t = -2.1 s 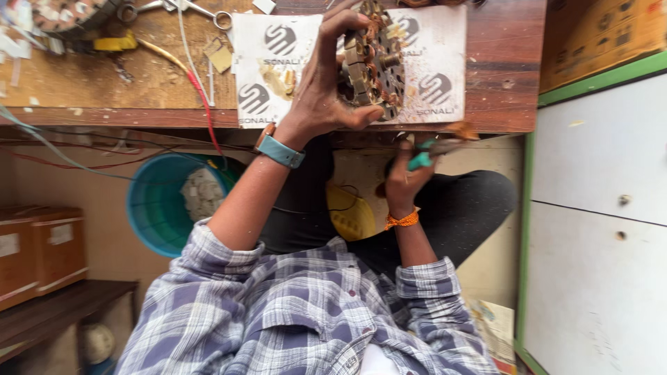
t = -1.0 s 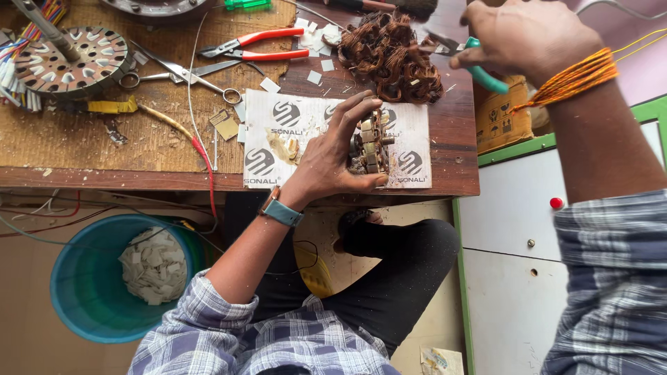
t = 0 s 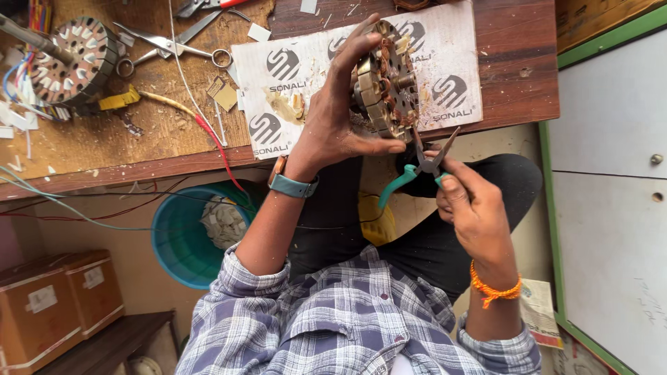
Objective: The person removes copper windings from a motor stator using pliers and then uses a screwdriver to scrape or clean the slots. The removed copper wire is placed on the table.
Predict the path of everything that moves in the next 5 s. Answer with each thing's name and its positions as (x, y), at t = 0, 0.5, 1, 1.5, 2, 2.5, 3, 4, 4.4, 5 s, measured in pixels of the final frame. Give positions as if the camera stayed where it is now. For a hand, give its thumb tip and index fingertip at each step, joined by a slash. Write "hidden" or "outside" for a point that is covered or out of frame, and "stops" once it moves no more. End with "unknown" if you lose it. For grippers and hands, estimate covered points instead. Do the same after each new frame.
round metal motor stator: (386, 83) (390, 90) (388, 93) (390, 90) (386, 87) (387, 90) (382, 77) (396, 80) (402, 82) (400, 88)
green-handled needle-nose pliers: (425, 167) (421, 162) (415, 165) (413, 158) (406, 168) (526, 93) outside (427, 167) (429, 163) (421, 163)
small copper wire coil: (407, 118) (412, 125) (409, 133) (411, 129) (407, 130) (521, 51) hidden hidden hidden hidden
left hand: (405, 155)/(370, 47) (401, 157)/(375, 54) (400, 161)/(376, 55) (397, 160)/(375, 59) (397, 154)/(369, 51) (405, 155)/(383, 40) (401, 153)/(371, 41) (402, 128)/(378, 35) (406, 135)/(386, 39) (405, 147)/(386, 52)
right hand: (445, 180)/(431, 161) (428, 176)/(426, 153) (396, 191)/(383, 164) (410, 198)/(372, 143) (377, 183)/(396, 146) (523, 111)/(512, 87) outside (439, 174)/(427, 156) (437, 174)/(429, 153) (430, 176)/(409, 168)

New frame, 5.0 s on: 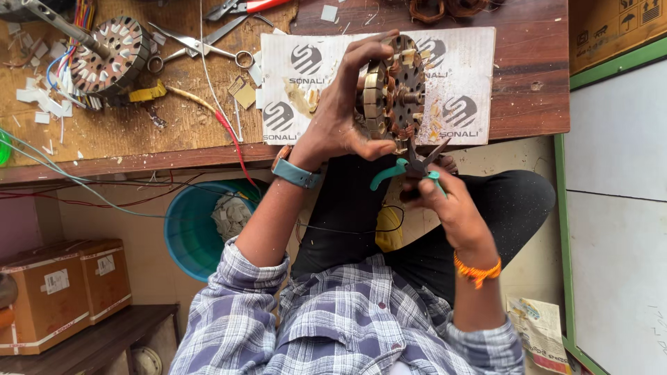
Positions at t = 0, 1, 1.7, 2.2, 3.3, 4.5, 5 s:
round metal motor stator: (393, 92) (394, 91) (394, 78) (379, 78) (391, 89) (395, 89) (396, 94)
green-handled needle-nose pliers: (416, 168) (491, 178) outside outside (433, 176) (427, 167) (420, 169)
small copper wire coil: (404, 130) (537, 154) outside hidden hidden hidden hidden
left hand: (396, 150)/(381, 57) (410, 146)/(380, 57) (407, 152)/(387, 51) (382, 96)/(377, 12) (382, 127)/(373, 44) (384, 124)/(380, 46) (387, 129)/(381, 52)
right hand: (423, 181)/(405, 173) (460, 164)/(470, 159) outside outside (455, 180)/(437, 164) (441, 183)/(438, 159) (411, 190)/(407, 178)

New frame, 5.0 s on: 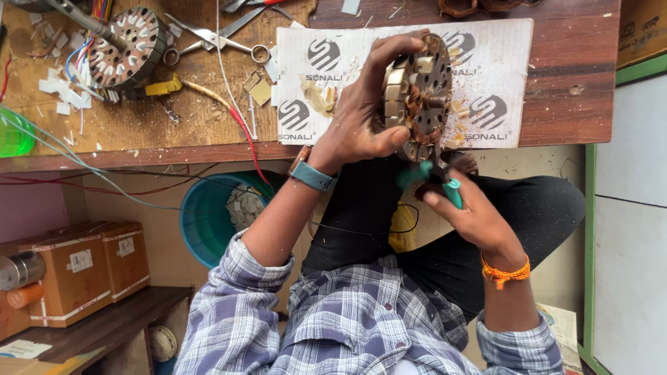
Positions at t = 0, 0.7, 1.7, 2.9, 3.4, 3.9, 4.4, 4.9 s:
round metal motor stator: (419, 97) (416, 95) (420, 89) (427, 85) (433, 84) (432, 90) stops
green-handled needle-nose pliers: (438, 173) (496, 187) outside (458, 185) (457, 169) (453, 176) (488, 189) (612, 148)
small copper wire coil: (429, 141) (551, 168) outside hidden hidden hidden hidden hidden
small copper wire coil: hidden hidden hidden (444, 125) (445, 130) (449, 137) (525, 171) (607, 90)
left hand: (408, 134)/(406, 51) (413, 123)/(411, 42) (426, 111)/(424, 18) (439, 139)/(416, 40) (437, 149)/(420, 51) (437, 156)/(423, 54) (443, 145)/(419, 43) (444, 155)/(429, 46)
right hand: (427, 195)/(424, 182) (456, 169)/(473, 163) outside (468, 197)/(458, 171) (473, 179)/(451, 165) (429, 181)/(435, 168) (451, 172)/(469, 164) (577, 158)/(596, 160)

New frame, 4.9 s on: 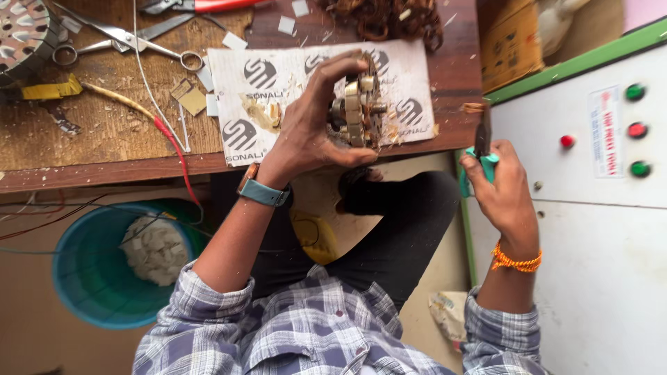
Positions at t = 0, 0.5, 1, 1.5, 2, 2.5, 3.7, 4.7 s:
green-handled needle-nose pliers: (483, 148) outside (418, 193) (393, 181) (391, 174) (388, 172) (455, 1) (393, 183)
small copper wire coil: (474, 107) outside hidden hidden hidden hidden hidden hidden
small copper wire coil: hidden hidden hidden (384, 133) (387, 136) (383, 140) outside hidden
left hand: (376, 159)/(360, 68) (377, 157)/(368, 64) (384, 166)/(352, 54) (378, 166)/(364, 65) (375, 169)/(365, 77) (372, 167)/(364, 67) (372, 153)/(361, 60) (380, 163)/(360, 70)
right hand: (464, 157)/(474, 157) outside (430, 204)/(424, 183) (408, 190)/(401, 175) (405, 182)/(398, 163) (382, 203)/(358, 177) (450, 23)/outside (407, 193)/(398, 175)

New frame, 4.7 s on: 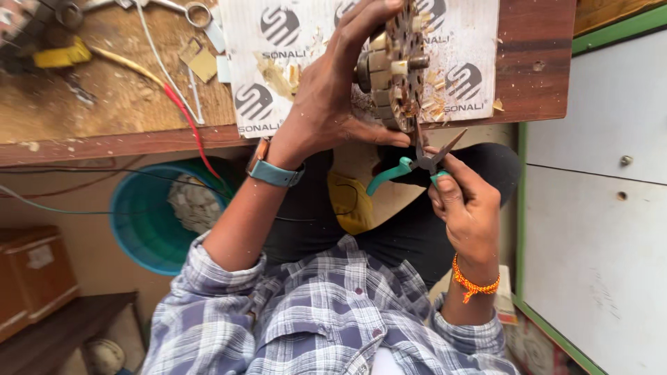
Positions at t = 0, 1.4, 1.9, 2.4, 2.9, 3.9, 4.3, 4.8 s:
round metal motor stator: (396, 67) (399, 64) (389, 65) (398, 63) (385, 55) (410, 52) (404, 60) (410, 61)
green-handled needle-nose pliers: (425, 164) (407, 152) (410, 155) (568, 40) outside (431, 157) (421, 147) (417, 154)
small copper wire coil: (411, 110) (412, 118) (404, 115) outside outside hidden hidden hidden
left hand: (409, 141)/(383, 21) (401, 144)/(394, 22) (404, 141)/(380, 11) (408, 140)/(400, 20) (399, 133)/outside (414, 141)/outside (410, 142)/outside (414, 140)/outside
right hand: (441, 177)/(434, 153) (405, 186)/(377, 143) (392, 156)/(398, 142) (534, 56)/(557, 38) outside (449, 171)/(445, 152) (438, 164)/(432, 148) (391, 168)/(385, 151)

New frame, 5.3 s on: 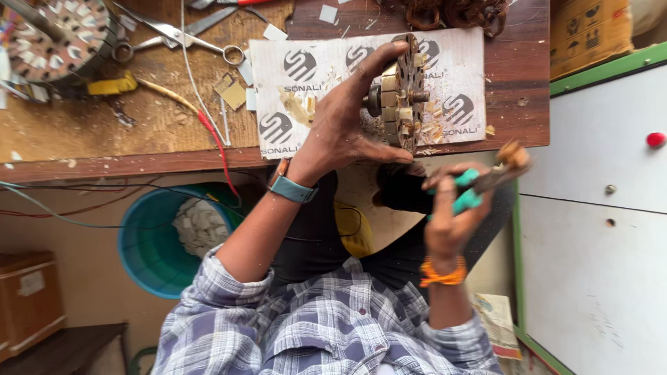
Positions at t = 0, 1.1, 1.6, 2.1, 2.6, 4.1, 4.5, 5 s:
round metal motor stator: (401, 96) (405, 87) (412, 89) (411, 87) (413, 91) (411, 75) (416, 82) (417, 84)
green-handled needle-nose pliers: (479, 183) (452, 180) (427, 179) (421, 165) (414, 178) outside (513, 82) (530, 76)
left hand: (413, 161)/(394, 50) (412, 163)/(389, 59) (411, 166)/(404, 58) (410, 168)/(401, 55) (406, 169)/(398, 53) (423, 144)/(410, 23) (427, 153)/(407, 44) (422, 157)/(404, 41)
right hand: (443, 173)/(450, 168) (468, 193)/(464, 171) (443, 195)/(433, 170) (436, 182)/(423, 159) (398, 190)/(385, 189) outside (532, 80)/(534, 75) (463, 126)/(457, 108)

